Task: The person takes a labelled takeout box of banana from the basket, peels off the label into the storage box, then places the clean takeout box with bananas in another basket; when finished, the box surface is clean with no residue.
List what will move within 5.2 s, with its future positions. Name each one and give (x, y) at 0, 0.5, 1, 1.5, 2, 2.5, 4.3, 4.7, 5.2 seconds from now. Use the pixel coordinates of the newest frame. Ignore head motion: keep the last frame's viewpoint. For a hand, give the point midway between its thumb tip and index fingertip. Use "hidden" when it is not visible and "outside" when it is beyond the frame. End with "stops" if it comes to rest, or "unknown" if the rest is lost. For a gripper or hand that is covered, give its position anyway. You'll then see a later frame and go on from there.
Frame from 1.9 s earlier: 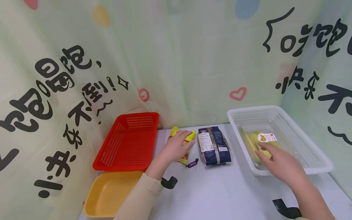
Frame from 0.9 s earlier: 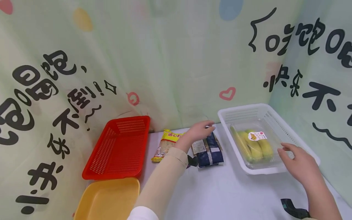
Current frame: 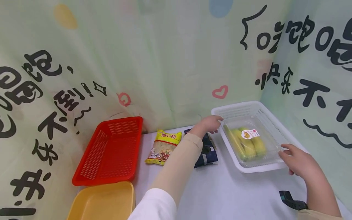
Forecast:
clear plastic takeout box of bananas: (250, 142) (250, 142) (253, 143) (254, 142) (255, 138) (254, 132) (218, 171) (215, 171) (207, 169)
white banana sticker label: (250, 134) (250, 134) (253, 135) (254, 135) (256, 129) (254, 123) (218, 161) (217, 160) (209, 159)
right hand: (284, 148) (285, 150) (284, 153) (285, 153) (289, 147) (287, 140) (239, 138) stops

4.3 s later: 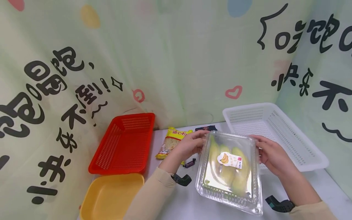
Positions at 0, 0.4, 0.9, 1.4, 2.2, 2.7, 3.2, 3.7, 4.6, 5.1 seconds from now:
clear plastic takeout box of bananas: (229, 170) (227, 170) (219, 167) (209, 169) (198, 171) (197, 174) (198, 181) (197, 187) stops
white banana sticker label: (230, 160) (229, 160) (221, 157) (212, 160) (196, 164) (194, 166) (195, 175) (195, 182) stops
left hand: (212, 136) (200, 147) (192, 173) (182, 169) (166, 162) (167, 160) (169, 163) (171, 168) stops
right hand: (253, 139) (253, 139) (251, 140) (246, 147) (232, 154) (230, 157) (224, 157) (221, 163) (223, 162) (219, 161)

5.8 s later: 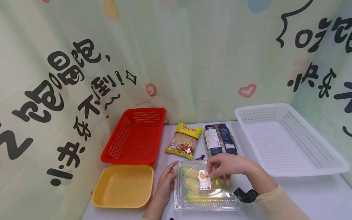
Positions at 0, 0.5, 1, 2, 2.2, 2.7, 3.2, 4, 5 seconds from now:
right hand: (214, 175) (217, 181) (216, 182) (214, 183) (213, 181) (210, 176) stops

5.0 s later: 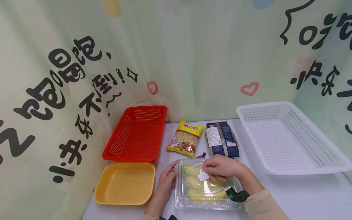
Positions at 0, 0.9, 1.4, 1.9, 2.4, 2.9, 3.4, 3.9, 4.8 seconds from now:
white banana sticker label: (203, 176) (204, 175) (204, 173) (206, 169) (206, 168) (204, 158) (205, 154) (206, 153) (199, 147)
right hand: (209, 172) (211, 172) (211, 170) (212, 164) (213, 163) (212, 158) (211, 153) (213, 150) (204, 143)

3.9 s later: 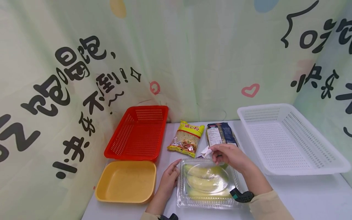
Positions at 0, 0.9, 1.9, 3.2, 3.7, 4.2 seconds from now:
white banana sticker label: (207, 152) (201, 147) (191, 140) (184, 143) (174, 148) (165, 154)
yellow plastic storage tray: (127, 182) (127, 182) (127, 182) (131, 182) (133, 182) (135, 182)
left hand: (184, 162) (184, 162) (111, 161) (112, 171) (115, 171) (116, 170)
right hand: (214, 150) (205, 142) (197, 139) (189, 143) (180, 149) (170, 153)

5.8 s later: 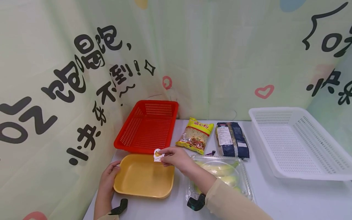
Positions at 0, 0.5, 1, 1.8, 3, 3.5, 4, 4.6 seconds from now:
white banana sticker label: (158, 156) (152, 160) (148, 165) (146, 167) (146, 173) stops
right hand: (164, 156) (159, 161) (153, 165) (151, 167) (152, 171) (153, 173) (149, 178) (168, 158)

